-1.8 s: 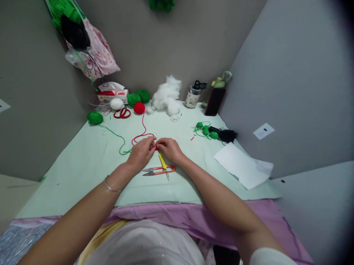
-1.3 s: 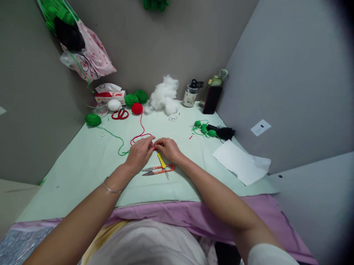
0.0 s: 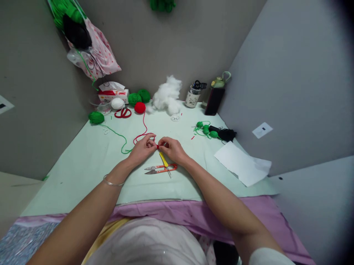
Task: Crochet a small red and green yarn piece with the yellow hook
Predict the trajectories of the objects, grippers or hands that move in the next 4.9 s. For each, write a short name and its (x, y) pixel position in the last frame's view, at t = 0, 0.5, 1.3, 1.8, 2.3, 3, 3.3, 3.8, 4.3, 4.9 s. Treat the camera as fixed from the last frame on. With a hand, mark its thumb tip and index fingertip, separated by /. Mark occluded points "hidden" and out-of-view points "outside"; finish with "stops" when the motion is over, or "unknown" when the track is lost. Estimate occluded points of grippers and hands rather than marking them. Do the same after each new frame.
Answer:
small red crochet piece: (158, 146) (158, 146) (158, 146) (158, 148) (157, 147) (155, 147) (154, 147) (153, 145) stops
red-handled thread snips: (161, 169) (161, 169) (161, 169) (161, 169) (161, 169) (161, 169) (163, 169) (187, 153) (177, 143) (161, 143)
left hand: (157, 146)/(157, 137) (159, 143)/(158, 138) (160, 145)/(159, 140) (155, 148)/(160, 149) (159, 150)/(159, 154) (165, 148)/(164, 143) (160, 148)/(160, 142) (156, 143)/(157, 138) unknown
right hand: (160, 147)/(157, 147) (158, 149)/(157, 148) (161, 145)/(160, 147) (161, 147)/(160, 149) (162, 148)/(162, 150) (171, 145)/(170, 147) (173, 174)/(167, 163) (193, 154)/(192, 159) (176, 143)/(178, 147) (160, 146)/(160, 147)

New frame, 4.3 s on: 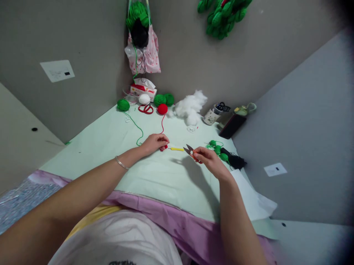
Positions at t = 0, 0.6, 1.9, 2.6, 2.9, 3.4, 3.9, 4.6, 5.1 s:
small red crochet piece: (166, 146) (165, 146) (174, 146) (166, 146) (168, 143) (169, 149) (186, 166) (187, 169) (185, 170)
yellow crochet hook: (177, 149) hidden (180, 147) (177, 148) (182, 145) (219, 146) (246, 171) (241, 176) (230, 179)
red-handled thread snips: (192, 153) (176, 148) (181, 164) stops
right hand: (193, 153)/(191, 157) (175, 150)/(173, 151) (175, 145)/(174, 150) (180, 150)/(174, 148) (184, 148)/(178, 146) (208, 169)/(204, 166) (197, 169)/(190, 166) (191, 169)/(187, 169) (187, 173)/(189, 175)

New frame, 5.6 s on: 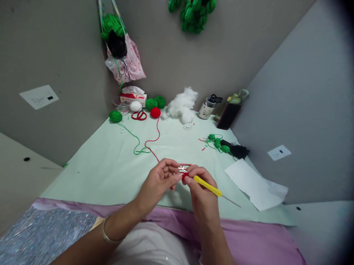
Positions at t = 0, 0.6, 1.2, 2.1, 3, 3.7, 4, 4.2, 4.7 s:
small red crochet piece: (185, 178) (246, 204) (187, 187) (191, 180) (189, 182) (189, 176) (191, 177) (196, 179) (182, 195)
yellow crochet hook: (208, 186) (212, 194) (216, 204) (213, 195) (210, 188) (205, 178) (207, 179) (211, 180) (197, 181)
left hand: (183, 172)/(178, 168) (113, 105)/(118, 119) (177, 150)/(198, 143) (193, 175)/(192, 161) (183, 189)/(189, 173) (141, 110)/(139, 108) (147, 109)/(146, 109) (162, 119)/(163, 121) (202, 157)/(205, 171)
right hand: (185, 176)/(190, 179) (248, 204)/(251, 203) (187, 188)/(192, 192) (195, 179)/(197, 177) (191, 178)/(193, 179) (191, 171)/(191, 175) (194, 172)/(193, 176) (198, 174)/(197, 177) (182, 188)/(180, 189)

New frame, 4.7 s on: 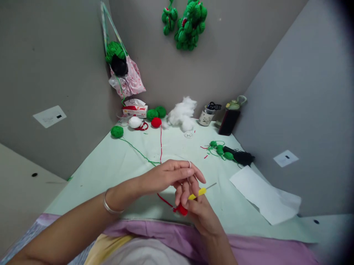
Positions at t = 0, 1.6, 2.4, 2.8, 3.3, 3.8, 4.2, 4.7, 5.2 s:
small red crochet piece: (182, 209) (170, 215) (195, 200) (189, 204) (188, 205) (188, 208) (193, 212) (194, 203) (185, 192)
yellow crochet hook: (197, 194) (185, 203) (203, 188) (197, 190) (197, 190) (197, 193) (202, 196) (211, 199) (205, 214)
left hand: (199, 169)/(204, 183) (191, 155)/(208, 171) (150, 141)/(146, 142) (185, 183)/(189, 187) (165, 153)/(164, 157) (186, 183)/(192, 171) (189, 185)/(190, 196) (178, 169)/(179, 168) (188, 186)/(190, 171)
right hand: (182, 202)/(181, 202) (167, 211)/(169, 206) (193, 194)/(191, 192) (186, 198)/(185, 196) (185, 198)/(184, 197) (185, 201)/(184, 201) (190, 204)/(188, 204) (191, 195)/(193, 194) (191, 194)/(186, 190)

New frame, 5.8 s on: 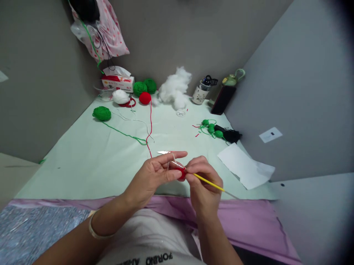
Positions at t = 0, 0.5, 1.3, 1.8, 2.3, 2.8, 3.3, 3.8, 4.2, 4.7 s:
small red crochet piece: (181, 174) (175, 169) (180, 171) (173, 170) (180, 171) (177, 172) (176, 171) (176, 169) (179, 171) (177, 167)
yellow crochet hook: (209, 182) (219, 173) (208, 172) (219, 165) (213, 168) (215, 164) (221, 175) (220, 186) (221, 177) (216, 167)
left hand: (186, 172)/(188, 154) (178, 164)/(184, 154) (182, 165)/(184, 153) (178, 164)/(182, 156) (184, 172)/(184, 154) (180, 166)/(185, 154) (178, 167)/(183, 154) (183, 169)/(182, 157) (184, 172)/(182, 154) (182, 166)/(184, 153)
right hand: (185, 173)/(186, 172) (198, 166)/(193, 167) (189, 164)/(183, 165) (203, 161)/(197, 164) (195, 162)/(190, 164) (201, 161)/(195, 164) (199, 169)/(191, 172) (194, 174)/(185, 173) (200, 169)/(192, 170) (200, 162)/(194, 164)

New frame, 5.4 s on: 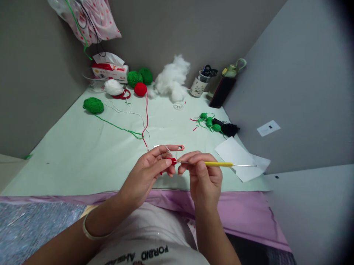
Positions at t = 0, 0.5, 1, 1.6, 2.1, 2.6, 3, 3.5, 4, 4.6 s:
small red crochet piece: (173, 162) (173, 162) (176, 164) (172, 160) (171, 161) (172, 161) (175, 164) (186, 164) (183, 163) (184, 161)
yellow crochet hook: (217, 164) (218, 173) (212, 163) (210, 166) (214, 164) (216, 170) (206, 171) (209, 163) (208, 167) (209, 166)
left hand: (176, 158)/(180, 148) (175, 161)/(179, 148) (179, 165)/(176, 146) (173, 158)/(175, 147) (174, 157)/(176, 148) (173, 159)/(175, 150) (178, 164)/(174, 149) (171, 156)/(179, 146) (182, 177)/(182, 148) (173, 164)/(175, 145)
right hand: (199, 159)/(190, 163) (194, 165)/(184, 168) (196, 160)/(189, 161) (191, 159)/(184, 158) (196, 157)/(188, 158) (195, 163)/(186, 165) (187, 162)/(180, 163) (195, 158)/(187, 161) (184, 160)/(185, 160) (185, 158)/(187, 158)

